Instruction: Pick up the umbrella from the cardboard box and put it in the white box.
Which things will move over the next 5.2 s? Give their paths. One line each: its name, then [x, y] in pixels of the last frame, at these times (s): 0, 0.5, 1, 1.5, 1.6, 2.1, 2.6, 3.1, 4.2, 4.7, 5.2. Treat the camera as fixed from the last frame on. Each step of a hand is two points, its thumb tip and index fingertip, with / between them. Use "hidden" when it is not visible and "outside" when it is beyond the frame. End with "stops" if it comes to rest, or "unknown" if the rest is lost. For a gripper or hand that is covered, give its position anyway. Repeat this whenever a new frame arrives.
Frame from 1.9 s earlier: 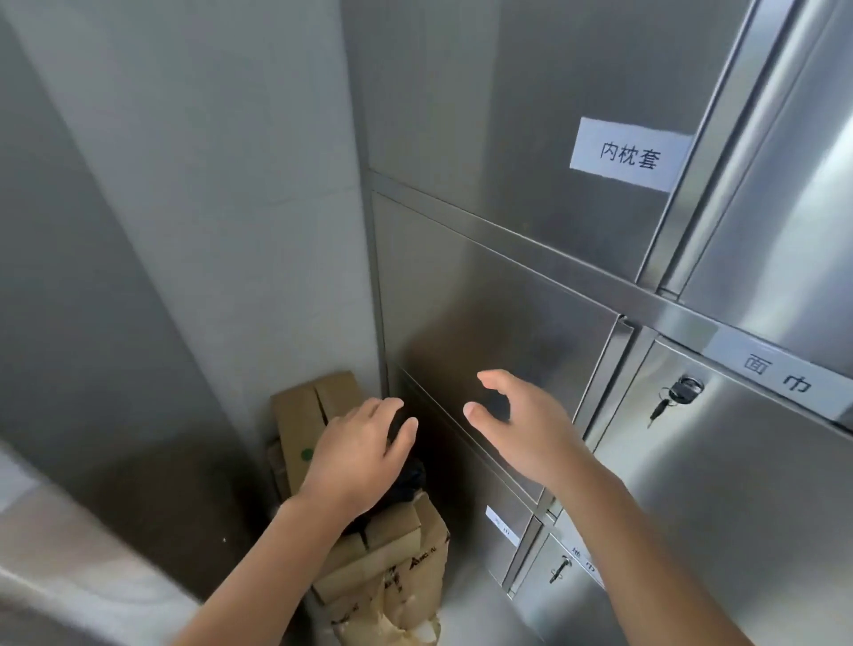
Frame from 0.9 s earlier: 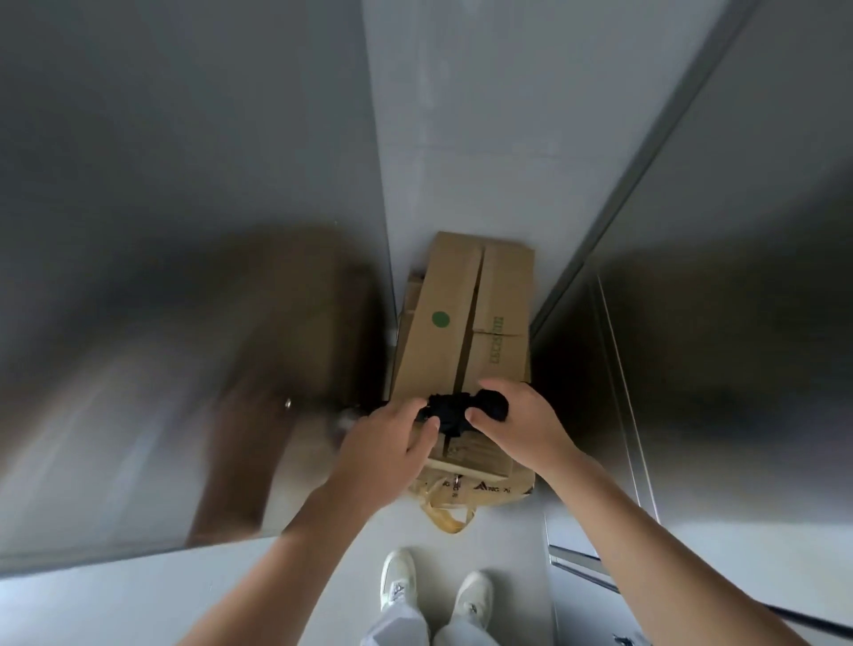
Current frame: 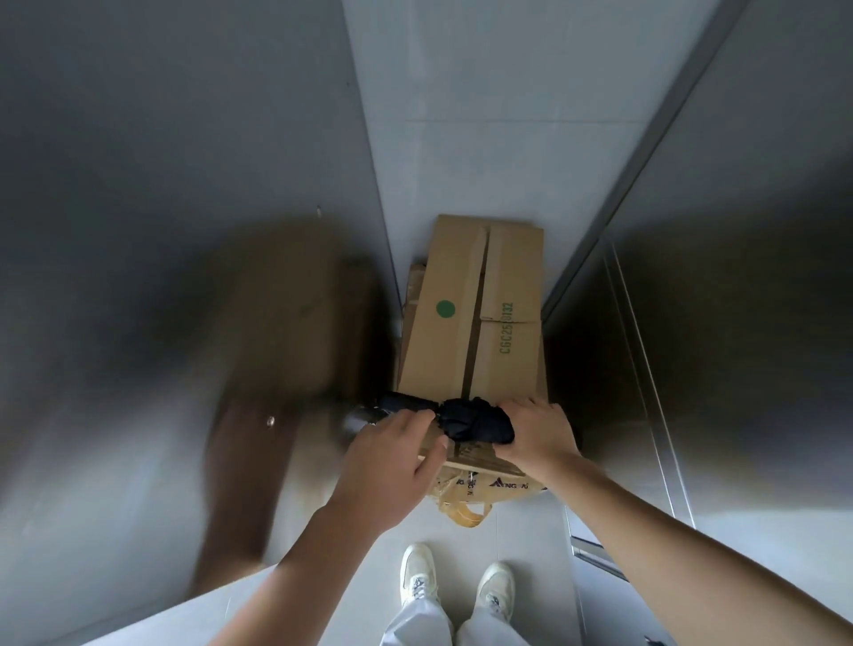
black folding umbrella: [457, 417] outside hidden hidden hidden hidden hidden hidden hidden hidden outside
left hand: [441, 436]/[435, 418] [480, 520]/[463, 487] outside/[405, 595] outside outside unknown
right hand: [493, 439]/[498, 417] [548, 548]/[565, 519] outside/[550, 589] outside outside outside unknown

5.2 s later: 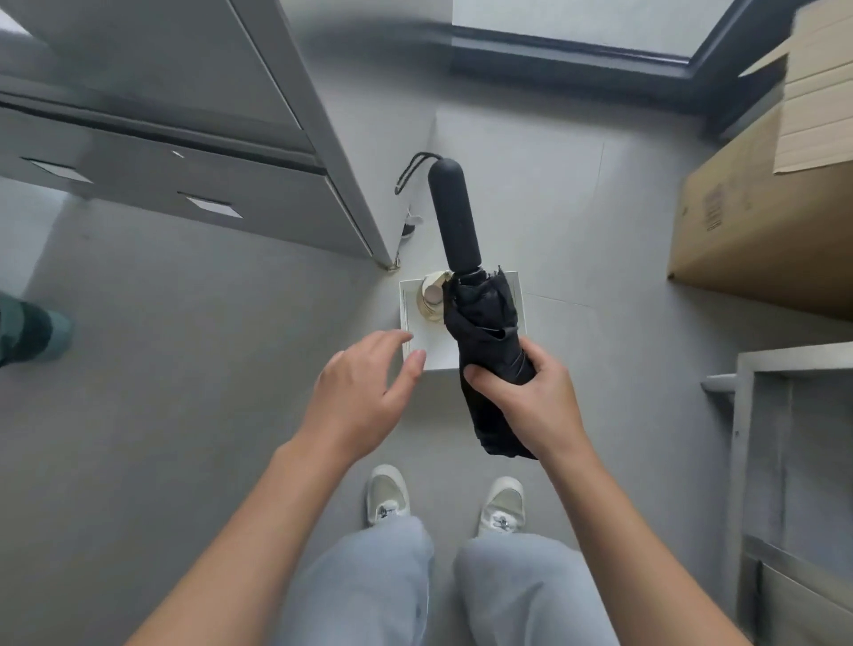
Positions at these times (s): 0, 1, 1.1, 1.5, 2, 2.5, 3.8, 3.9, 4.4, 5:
black folding umbrella: [481, 313] [471, 256] [471, 260] [487, 270] [474, 297] [471, 305] [475, 323] [472, 326] [474, 351] [473, 349]
left hand: [417, 353]/[411, 340] [437, 290]/[430, 277] [435, 290]/[429, 276] [433, 300]/[429, 287] [437, 305]/[434, 292] [430, 306]/[426, 292] [432, 307]/[428, 293] [432, 304]/[429, 292] stops
right hand: [471, 372]/[480, 356] [463, 287]/[472, 277] [464, 289]/[473, 280] [478, 293]/[484, 284] [463, 314]/[470, 309] [463, 327]/[475, 316] [517, 289]/[510, 272] [522, 299]/[518, 282] [526, 358]/[532, 350] [519, 355]/[518, 346]

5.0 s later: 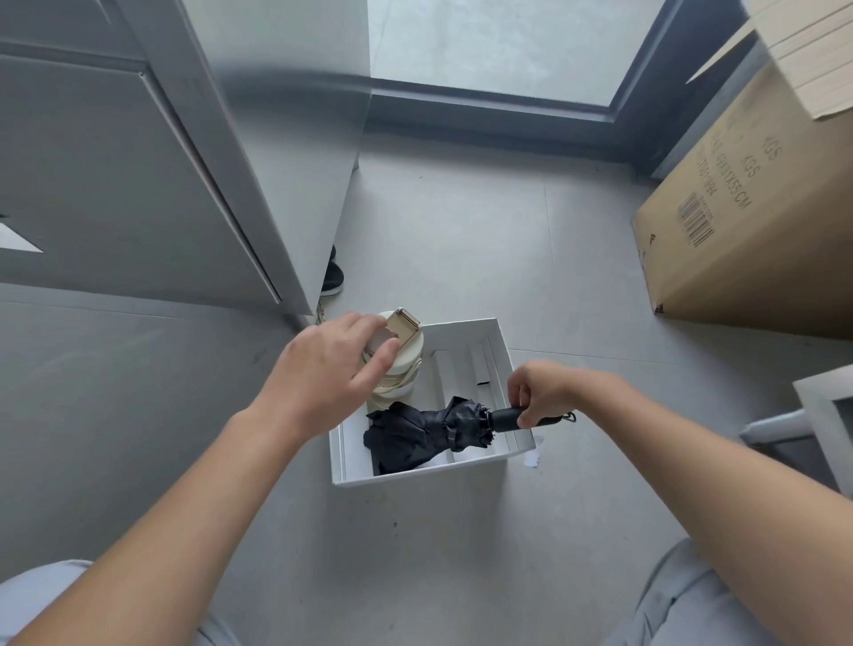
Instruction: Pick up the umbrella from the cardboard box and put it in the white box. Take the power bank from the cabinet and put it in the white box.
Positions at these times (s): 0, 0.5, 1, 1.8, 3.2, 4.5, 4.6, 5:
left hand: [394, 341]/[386, 331] [416, 313]/[405, 306] [432, 276]/[415, 266] unknown
right hand: [524, 426]/[520, 413] [474, 334]/[474, 297] [451, 287]/[461, 256] unknown

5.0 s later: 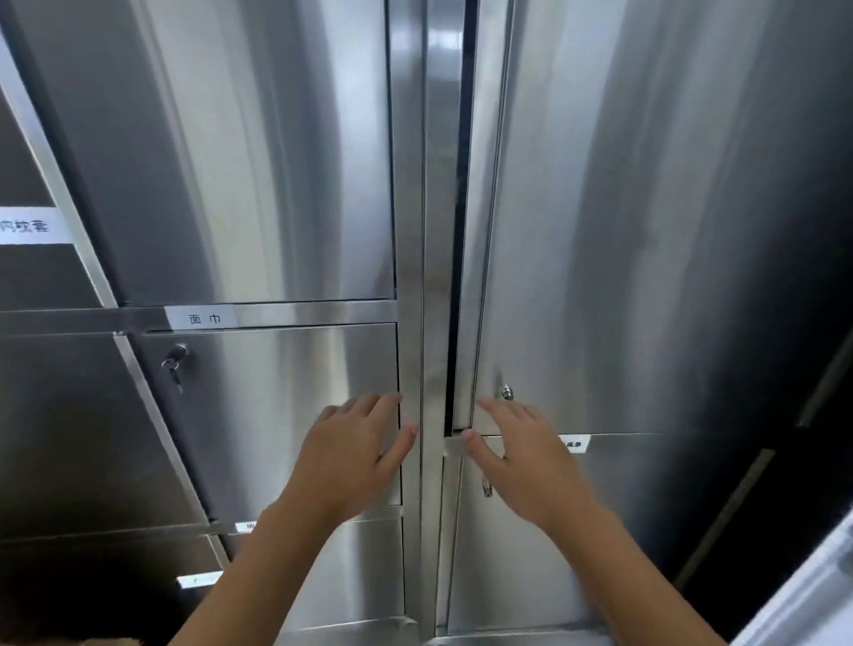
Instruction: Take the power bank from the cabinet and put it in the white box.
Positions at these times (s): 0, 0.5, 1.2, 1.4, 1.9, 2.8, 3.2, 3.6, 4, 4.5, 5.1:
tall stainless steel cabinet door: [640, 200] [640, 200] [659, 197] [661, 195] [649, 200] [807, 206] outside outside outside stops
left hand: [413, 422]/[401, 402] [423, 378]/[426, 363] [477, 348]/[473, 320] [496, 337]/[479, 307] [523, 332]/[501, 309] [649, 333]/[631, 315] [708, 334]/[703, 315] [714, 325]/[720, 310] [748, 322]/[758, 312] [729, 352]/[728, 336] [706, 362]/[695, 353]
right hand: [468, 427]/[477, 395] [457, 380]/[476, 362] [512, 358]/[533, 339] [534, 365]/[550, 344] [583, 357]/[588, 336] [696, 350]/[706, 334] [754, 348]/[775, 334] [790, 363]/[819, 355] [804, 366]/[840, 359] [791, 378]/[820, 369] [817, 397]/[839, 384]

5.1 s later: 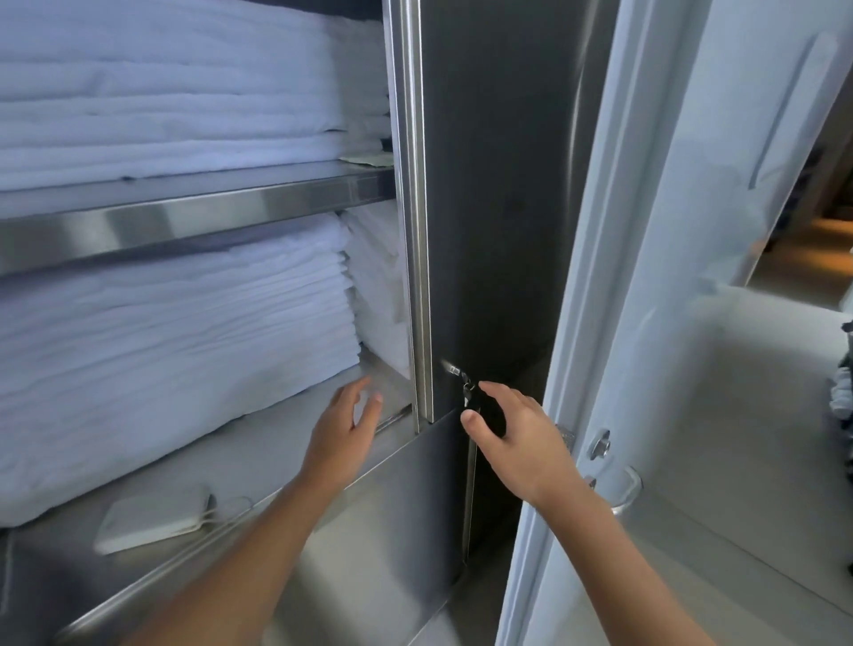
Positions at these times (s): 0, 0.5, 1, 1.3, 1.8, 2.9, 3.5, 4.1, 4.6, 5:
white power bank: [153, 519] [153, 519] [153, 519] [153, 519] [153, 519] [213, 521] [326, 494] [407, 498] [453, 542] outside
left hand: [376, 396]/[372, 379] [177, 535]/[161, 509] [80, 626]/[66, 605] [137, 575]/[127, 555] [117, 569]/[120, 559] [138, 565]/[150, 558] [256, 554]/[252, 547] [352, 542]/[344, 526] [383, 554]/[389, 538] outside
right hand: [468, 407]/[482, 375] [274, 486]/[283, 442] [182, 543]/[190, 492] [215, 514]/[223, 468] [180, 519]/[190, 473] [218, 552]/[232, 496] [327, 533]/[340, 474] [403, 549]/[421, 481] [438, 591]/[474, 538] outside

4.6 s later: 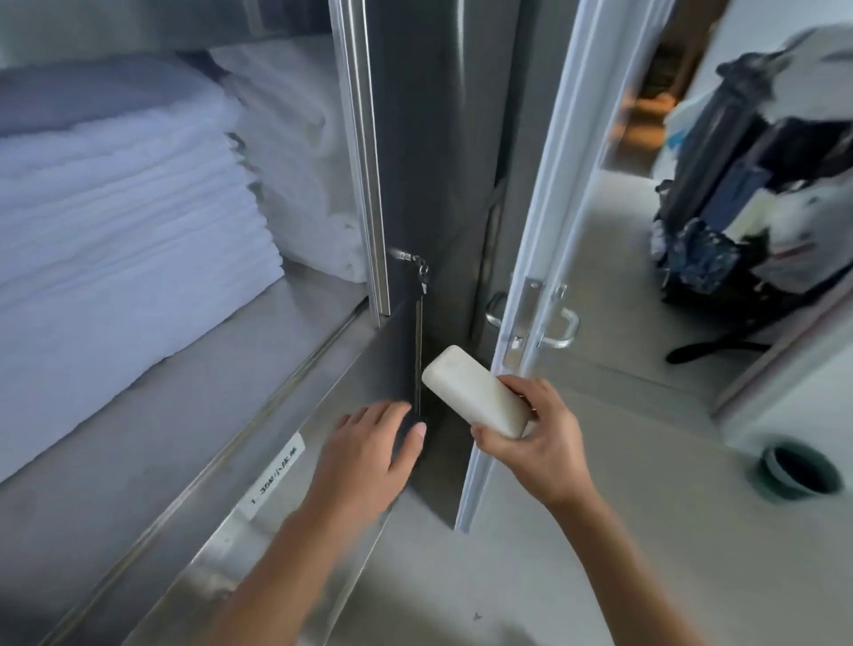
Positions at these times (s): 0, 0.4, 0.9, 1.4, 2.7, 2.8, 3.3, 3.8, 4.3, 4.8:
white power bank: [477, 393] [778, 569] hidden hidden hidden hidden outside outside outside outside
left hand: [414, 425]/[406, 414] [668, 548]/[639, 504] unknown
right hand: [476, 435]/[492, 385] [755, 627]/[791, 566] unknown

